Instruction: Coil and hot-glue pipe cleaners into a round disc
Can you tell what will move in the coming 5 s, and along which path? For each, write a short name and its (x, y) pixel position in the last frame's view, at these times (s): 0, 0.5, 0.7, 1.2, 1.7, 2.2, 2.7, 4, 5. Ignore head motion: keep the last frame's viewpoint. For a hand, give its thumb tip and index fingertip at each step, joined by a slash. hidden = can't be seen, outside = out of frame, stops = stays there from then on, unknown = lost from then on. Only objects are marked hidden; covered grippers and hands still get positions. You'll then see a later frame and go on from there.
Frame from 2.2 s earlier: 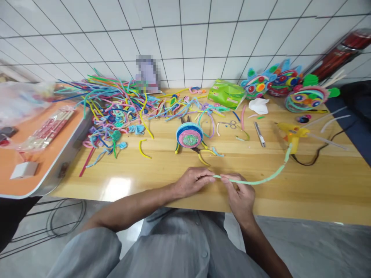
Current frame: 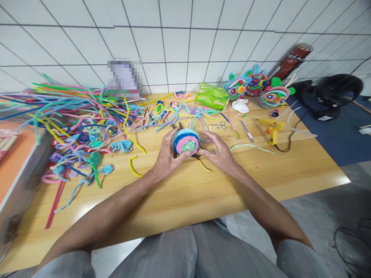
yellow hot glue gun: (272, 127) (272, 127) (273, 126) (271, 113) (224, 143) (221, 147) (219, 148) (219, 149) (217, 149)
left hand: (188, 153)/(176, 130) (189, 153)/(177, 134) (189, 154)/(179, 134) (191, 152)/(181, 131) stops
right hand: (197, 151)/(199, 132) (263, 132)/(266, 133) (264, 135)/(274, 134) (259, 122)/(260, 123) (217, 151)/(216, 151) (215, 154)/(213, 150) (215, 154)/(212, 150) (214, 156)/(211, 151) (214, 156)/(209, 152)

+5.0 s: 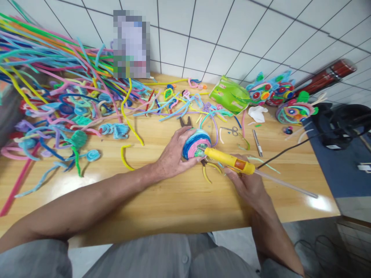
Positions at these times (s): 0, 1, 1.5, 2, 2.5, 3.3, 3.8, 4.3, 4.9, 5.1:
pale green pipe cleaner: (266, 166) (266, 166) (266, 166) (266, 166) (266, 166) (266, 166) (266, 166) (266, 166) (255, 173) (256, 187)
yellow hot glue gun: (231, 161) (230, 162) (233, 161) (231, 162) (233, 161) (272, 152) (291, 145) stops
left hand: (200, 159)/(197, 130) (201, 160)/(197, 130) (200, 159)/(197, 130) (201, 159)/(197, 130) (200, 159)/(197, 130) (199, 157)/(195, 130) (198, 156)/(193, 130) (198, 157)/(192, 130) (200, 157)/(195, 130) (202, 166)/(199, 137)
right hand: (225, 167)/(221, 162) (225, 168)/(221, 162) (226, 167)/(222, 160) (226, 168)/(222, 161) (225, 168)/(222, 161) (256, 156)/(251, 155) (279, 144)/(278, 147) (251, 171)/(248, 166) (247, 160)/(244, 161) (242, 158)/(237, 160)

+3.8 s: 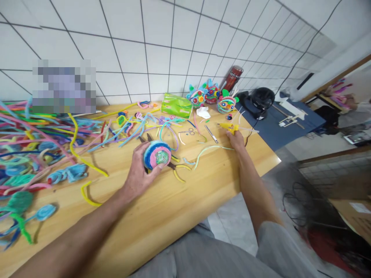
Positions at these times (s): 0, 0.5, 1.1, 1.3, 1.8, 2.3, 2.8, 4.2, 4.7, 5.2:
pale green pipe cleaner: (210, 147) (210, 147) (200, 151) (189, 154) (190, 163) (199, 163) (190, 139) (191, 141) stops
round blue and pink pipe cleaner coil: (157, 156) (157, 156) (156, 157) (152, 160) (150, 160) (150, 160) (154, 157) stops
left hand: (162, 164)/(149, 144) (163, 165)/(149, 144) (163, 164)/(151, 144) (166, 171)/(150, 148) (168, 179)/(171, 181) (173, 181)/(168, 193) (158, 165)/(152, 146) (156, 159)/(154, 148) stops
right hand: (225, 130)/(226, 132) (211, 158)/(208, 155) (202, 150)/(201, 152) (192, 151)/(190, 154) (184, 180)/(182, 177) (172, 178)/(176, 176) (165, 152)/(167, 154) (161, 152)/(162, 153) stops

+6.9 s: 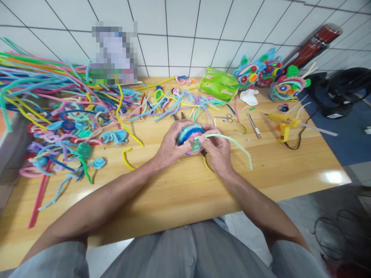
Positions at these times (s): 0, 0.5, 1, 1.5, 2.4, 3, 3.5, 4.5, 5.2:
pale green pipe cleaner: (232, 140) (231, 141) (231, 141) (232, 140) (231, 141) (227, 134) (224, 135) (226, 137) (228, 140)

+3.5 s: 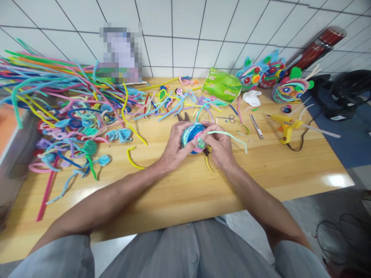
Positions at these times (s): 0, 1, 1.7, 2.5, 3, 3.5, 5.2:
pale green pipe cleaner: (227, 134) (229, 137) (231, 140) (229, 141) (230, 137) (216, 128) hidden
yellow hot glue gun: (287, 124) (287, 124) (287, 124) (287, 124) (287, 124) (287, 124) (250, 151)
right hand: (200, 135)/(204, 135) (201, 136)/(205, 136) (200, 136)/(205, 137) (199, 138)/(202, 137) (200, 136)/(205, 136) (217, 144)/(216, 143) (242, 154)/(240, 149)

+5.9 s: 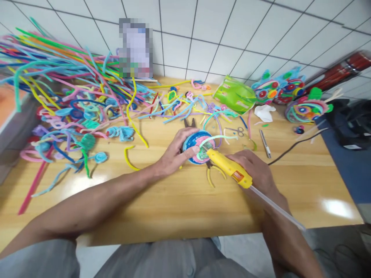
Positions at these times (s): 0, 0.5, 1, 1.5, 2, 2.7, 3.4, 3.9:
yellow hot glue gun: (230, 168) (227, 170) (228, 170) (230, 168) (228, 171) (230, 170) (230, 170) (296, 137)
right hand: (232, 166)/(222, 158) (231, 168)/(223, 163) (232, 168)/(228, 167) (232, 167)/(228, 167) (231, 168)/(226, 170) (232, 168)/(228, 171) (232, 168)/(229, 171) (281, 143)/(281, 144)

